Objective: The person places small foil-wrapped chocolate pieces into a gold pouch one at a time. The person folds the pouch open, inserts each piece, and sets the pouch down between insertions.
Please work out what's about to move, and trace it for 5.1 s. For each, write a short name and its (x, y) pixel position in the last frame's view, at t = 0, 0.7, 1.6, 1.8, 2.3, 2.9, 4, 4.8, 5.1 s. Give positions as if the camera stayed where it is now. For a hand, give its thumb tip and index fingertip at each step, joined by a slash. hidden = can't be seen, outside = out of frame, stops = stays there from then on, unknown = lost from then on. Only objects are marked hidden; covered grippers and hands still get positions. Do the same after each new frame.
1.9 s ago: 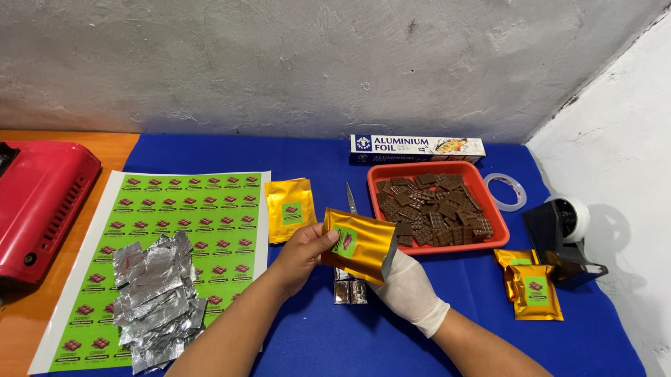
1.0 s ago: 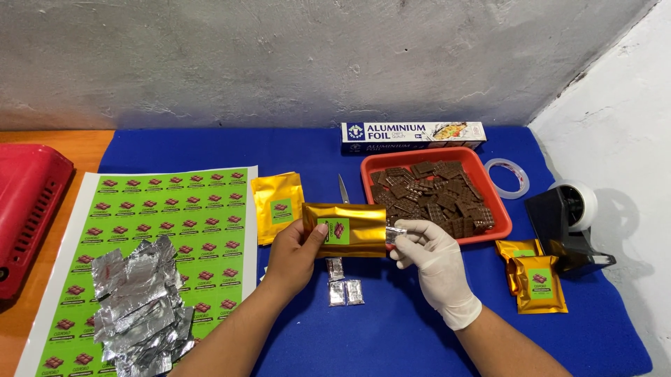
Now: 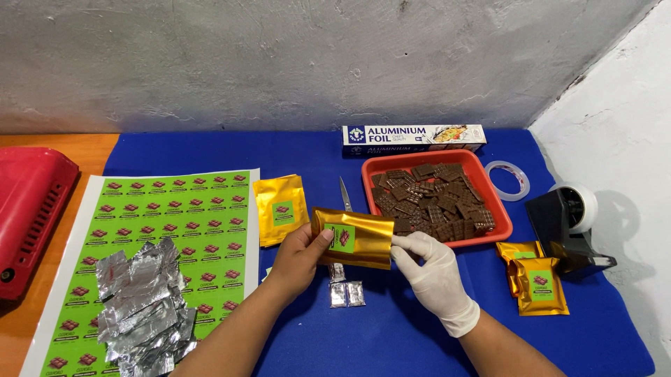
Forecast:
gold pouch with green label: (353, 239) (342, 267) (352, 261) (351, 261) (351, 260) (334, 237) (334, 257) (335, 250) (339, 237)
foil-wrapped chocolate piece: (355, 293) (355, 293) (355, 293) (355, 293) (355, 293) (355, 293) (357, 291) (365, 286) (396, 249)
left hand: (330, 231)/(340, 230) (331, 248)/(340, 254) (333, 243)/(341, 245) (332, 243)/(343, 244) (333, 242)/(342, 243) (312, 222)/(321, 218) (319, 235)/(331, 235) (315, 230)/(327, 229) (318, 225)/(324, 225)
right hand: (392, 250)/(384, 240) (378, 316)/(367, 288) (370, 298)/(384, 298) (367, 299)/(387, 298) (371, 294)/(388, 296) (379, 265)/(368, 257) (354, 293)/(365, 283) (364, 286)/(370, 281) (399, 251)/(407, 251)

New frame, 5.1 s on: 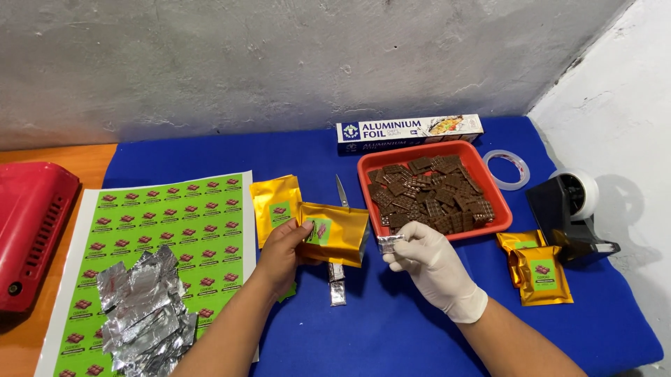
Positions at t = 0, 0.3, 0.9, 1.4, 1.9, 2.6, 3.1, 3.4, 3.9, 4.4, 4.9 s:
gold pouch with green label: (332, 235) (342, 240) (347, 243) (354, 249) (349, 247) (350, 251) (351, 251) (349, 250) (346, 246) stops
left hand: (310, 223)/(318, 223) (318, 229)/(325, 228) (327, 230)/(336, 234) (334, 236)/(342, 244) (329, 233)/(337, 239) (333, 235)/(338, 243) (333, 235)/(341, 240) (330, 236)/(337, 243) (325, 232)/(335, 235) stops
right hand: (393, 246)/(401, 246) (391, 241)/(398, 245) (379, 241)/(389, 231) (374, 250)/(384, 235) (386, 243)/(381, 231) (382, 251)/(383, 236) (379, 253)/(383, 238) (390, 242)/(387, 233) (390, 258)/(391, 232) (386, 261)/(389, 226) (389, 250)/(394, 223)

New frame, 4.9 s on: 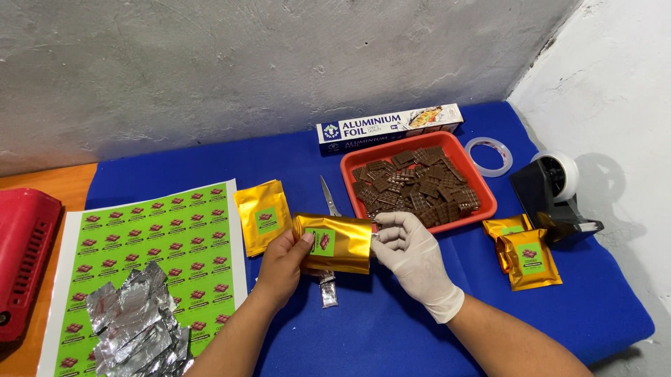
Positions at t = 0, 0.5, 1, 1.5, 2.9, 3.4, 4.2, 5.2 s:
gold pouch with green label: (332, 244) (330, 240) (318, 238) (346, 263) (322, 244) (329, 240) (333, 243) (334, 267)
foil-wrapped chocolate piece: (374, 231) (372, 240) (384, 238) hidden (381, 238) (376, 240) (366, 246) hidden
left hand: (311, 234)/(321, 237) (306, 229)/(316, 234) (297, 228)/(308, 232) (323, 248)/(337, 250) (303, 235)/(316, 229) (307, 235)/(318, 234) (313, 236)/(322, 237) (319, 249)/(325, 256)
right hand: (374, 246)/(378, 219) (370, 247)/(375, 224) (388, 241)/(393, 224) (357, 255)/(360, 243) (387, 243)/(393, 245) (375, 244)/(381, 244) (380, 257)/(372, 239) (343, 316)/(369, 279)

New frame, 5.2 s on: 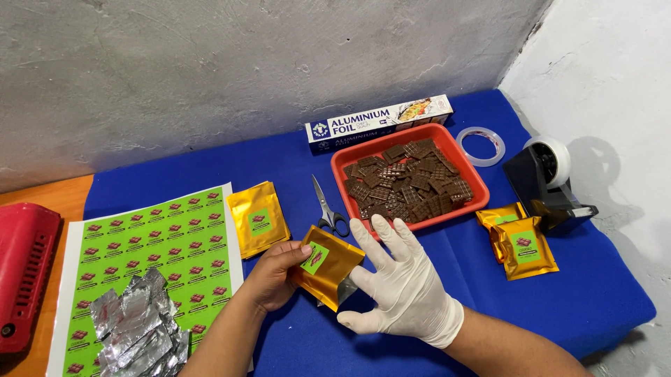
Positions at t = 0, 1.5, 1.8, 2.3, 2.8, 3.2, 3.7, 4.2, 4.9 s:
gold pouch with green label: (328, 267) (309, 245) (305, 244) (294, 241) (304, 232) (314, 233) (316, 234) (315, 234) (311, 258)
foil-wrapped chocolate piece: hidden hidden (342, 266) (346, 248) (357, 232) (357, 239) hidden hidden (318, 285)
left hand: (313, 250)/(319, 256) (286, 230)/(294, 231) (281, 230)/(289, 230) (278, 229)/(282, 224) (280, 224)/(290, 219) (289, 228)/(301, 225) (292, 229)/(303, 227) (289, 228)/(303, 226) (295, 240)/(305, 243)
right hand: (334, 317)/(360, 278) (307, 276)/(303, 251) (317, 273)/(327, 266) (352, 261)/(359, 255) (361, 240)/(362, 210) (349, 254)/(349, 229) (353, 255)/(349, 230) (343, 280)/(342, 217) (339, 316)/(335, 275)

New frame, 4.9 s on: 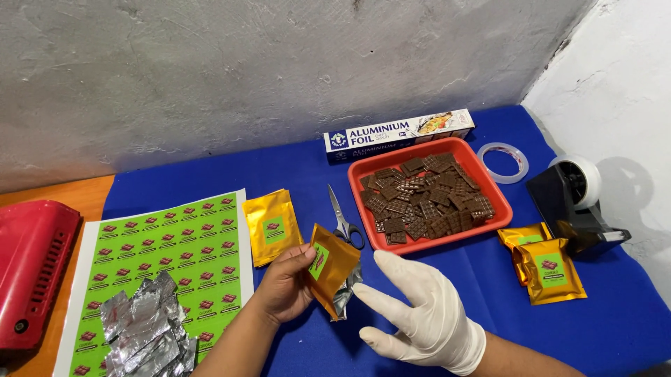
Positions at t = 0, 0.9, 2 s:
right hand: (362, 331)/(360, 289) (347, 357)/(348, 293) (347, 362)/(355, 302)

